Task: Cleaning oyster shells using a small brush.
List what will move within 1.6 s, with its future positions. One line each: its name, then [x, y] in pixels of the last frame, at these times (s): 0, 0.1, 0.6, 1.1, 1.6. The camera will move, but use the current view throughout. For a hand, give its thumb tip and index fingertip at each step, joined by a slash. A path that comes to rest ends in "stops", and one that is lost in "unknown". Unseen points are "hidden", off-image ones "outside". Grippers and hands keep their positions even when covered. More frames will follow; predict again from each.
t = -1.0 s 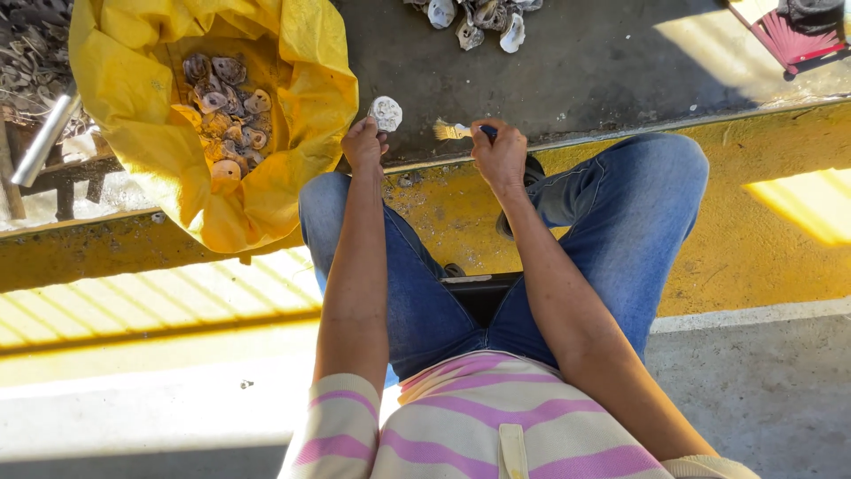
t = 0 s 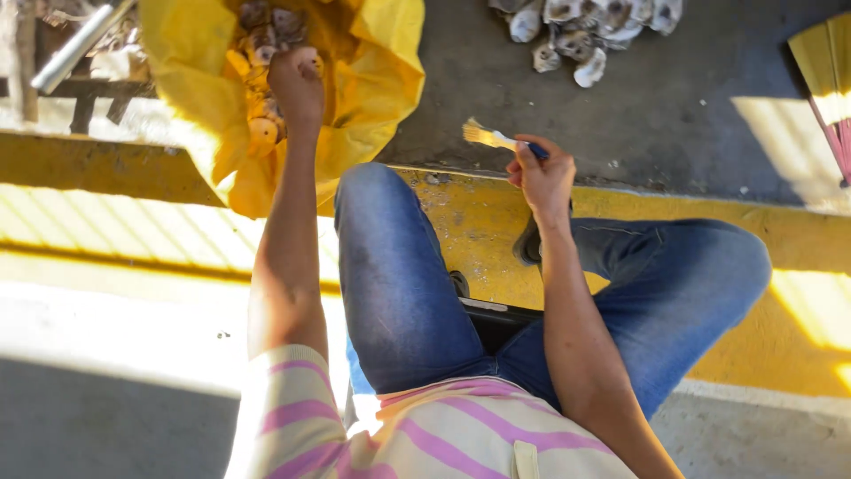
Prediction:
left hand: [306, 65]/[309, 50] [285, 98]/[280, 89] [276, 84]/[225, 70] [272, 66]/[245, 41] [295, 62]/[267, 44]
right hand: [521, 144]/[517, 138] [514, 148]/[512, 141] [503, 147]/[502, 139] stops

